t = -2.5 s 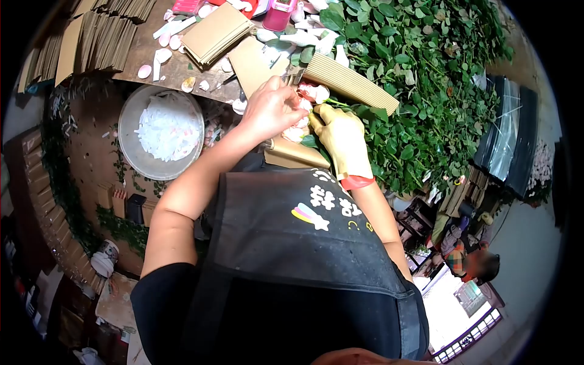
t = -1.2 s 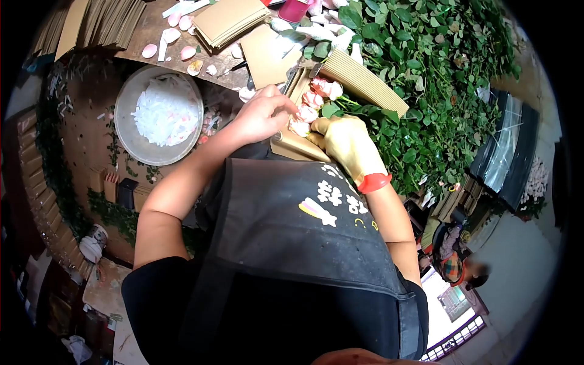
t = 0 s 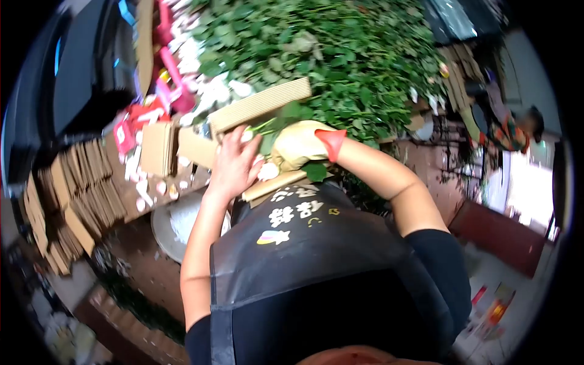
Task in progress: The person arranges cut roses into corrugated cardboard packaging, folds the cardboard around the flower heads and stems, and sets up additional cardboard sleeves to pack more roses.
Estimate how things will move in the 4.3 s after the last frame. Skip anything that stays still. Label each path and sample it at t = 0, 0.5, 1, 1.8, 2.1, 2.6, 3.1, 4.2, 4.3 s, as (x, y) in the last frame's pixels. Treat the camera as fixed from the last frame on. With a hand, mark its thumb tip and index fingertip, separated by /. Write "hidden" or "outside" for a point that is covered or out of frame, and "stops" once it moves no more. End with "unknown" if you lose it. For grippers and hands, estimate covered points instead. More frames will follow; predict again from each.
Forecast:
bunch of pink roses: (266, 142) (292, 139) (279, 139) (266, 142) (264, 143) (263, 142) (260, 146) (266, 154) (278, 147)
single pink rose: (292, 169) (415, 160) hidden hidden hidden hidden hidden hidden hidden
left hand: (261, 162)/(258, 136) (264, 164)/(259, 141) (237, 161)/(238, 152) (251, 169)/(237, 144) (265, 175)/(232, 142) (264, 175)/(253, 156) (259, 165)/(242, 153) (253, 148)/(243, 143) (252, 149)/(241, 145)
right hand: (287, 166)/(287, 160) (431, 153)/(427, 145) (297, 159)/(295, 151) (276, 165)/(274, 163) (274, 164)/(277, 163) (270, 155)/(273, 154) (262, 150)/(261, 142) (274, 145)/(272, 142) (302, 115)/(298, 110)

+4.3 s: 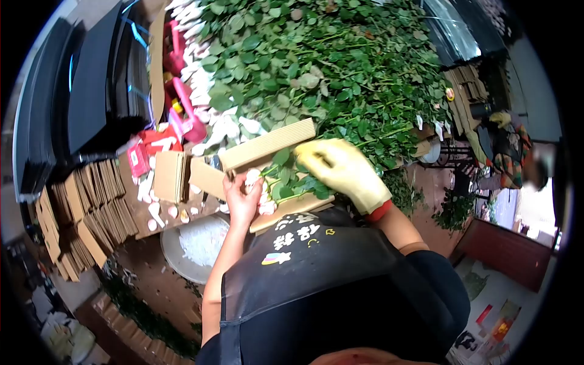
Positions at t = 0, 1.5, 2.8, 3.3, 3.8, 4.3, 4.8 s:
bunch of pink roses: (285, 181) (293, 182) (303, 176) (300, 173) stops
leafy pale pink rose: hidden (316, 18) (327, 34) (326, 41) (348, 83) (429, 178) (412, 197)
white mesh bud sleeve: hidden hidden (275, 48) (265, 55) (315, 136) (385, 312) (381, 314)
rose with white mesh sleeve: hidden (302, 16) (306, 24) (288, 41) (286, 65) stops
right hand: (305, 158)/(302, 152) (365, 23)/(350, 13) (353, 15)/outside (341, 27)/(327, 18) (355, 48)/(341, 28) (405, 110)/(382, 66) (376, 164)/(357, 134)

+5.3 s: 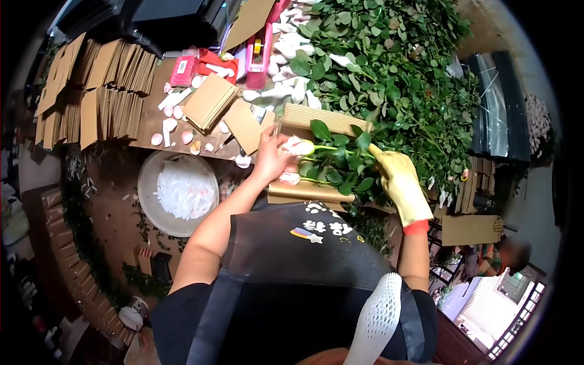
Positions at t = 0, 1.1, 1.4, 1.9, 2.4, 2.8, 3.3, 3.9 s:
corrugated cardboard wrap: (310, 187) (310, 187) (310, 187) (314, 193) (312, 155) (320, 149) (326, 152) (330, 151)
bunch of pink roses: (321, 173) (298, 169) (304, 169) (318, 168) hidden hidden hidden hidden
left hand: (295, 153)/(289, 143) (296, 152)/(290, 141) (294, 150)/(288, 141) (295, 153)/(290, 141) (285, 147)/(285, 134) (307, 162)/(320, 139) (309, 172)/(320, 143) (309, 169)/(319, 145)
right hand: (386, 166)/(372, 146) (305, 145)/(306, 139) (326, 154)/(328, 150) (349, 217)/(348, 220) (320, 181)/(326, 168) (316, 179)/(321, 160) (311, 175)/(326, 184) (249, 118)/(244, 98)

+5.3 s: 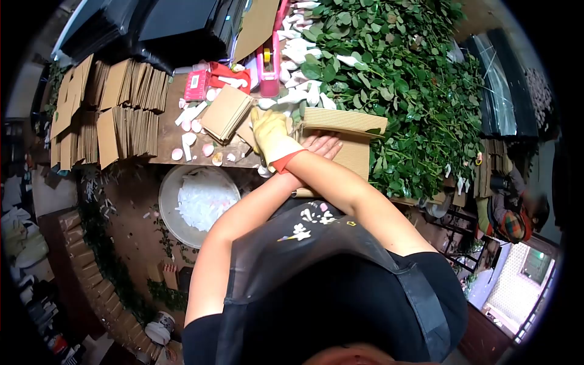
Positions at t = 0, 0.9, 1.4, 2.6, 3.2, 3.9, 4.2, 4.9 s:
corrugated cardboard wrap: (347, 155) (346, 152) (345, 153) (342, 151) (325, 148) stops
small cardboard divider: (248, 133) (250, 126) (251, 143) (326, 160) (316, 155) stops
rose with white mesh sleeve: hidden hidden hidden hidden hidden (428, 107) (391, 176) (376, 179)
left hand: (330, 167)/(340, 144) (330, 167)/(341, 143) (331, 168)/(340, 143) (325, 172)/(332, 152) (317, 168)/(320, 161) (312, 172)/(317, 160) (322, 189)/(318, 137) (317, 182)/(325, 172)
right hand: (264, 124)/(261, 109) (262, 132)/(263, 107) (263, 123)/(262, 107) (337, 160)/(348, 165) (395, 113)/(387, 103) (437, 112)/(439, 106) (390, 184)/(391, 185) (409, 81)/(406, 74)

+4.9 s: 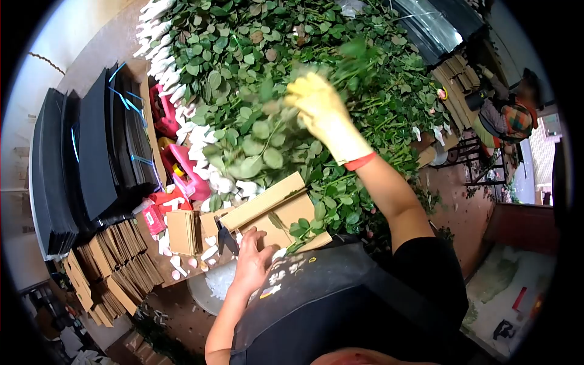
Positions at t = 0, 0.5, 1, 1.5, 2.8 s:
rose with white mesh sleeve: (285, 123) (339, 200) (335, 222) stops
rose with white mesh sleeve: hidden hidden (282, 117) (285, 113) (319, 214)
left hand: (274, 260)/(276, 248) (279, 257)/(259, 230) (273, 256)/(273, 243) (272, 256)/(274, 242) (269, 244)/(266, 234)
right hand: (298, 107)/(291, 101) (370, 191)/(361, 188) (295, 119)/(291, 112) (314, 113)/(289, 108) (287, 127)/(276, 119)

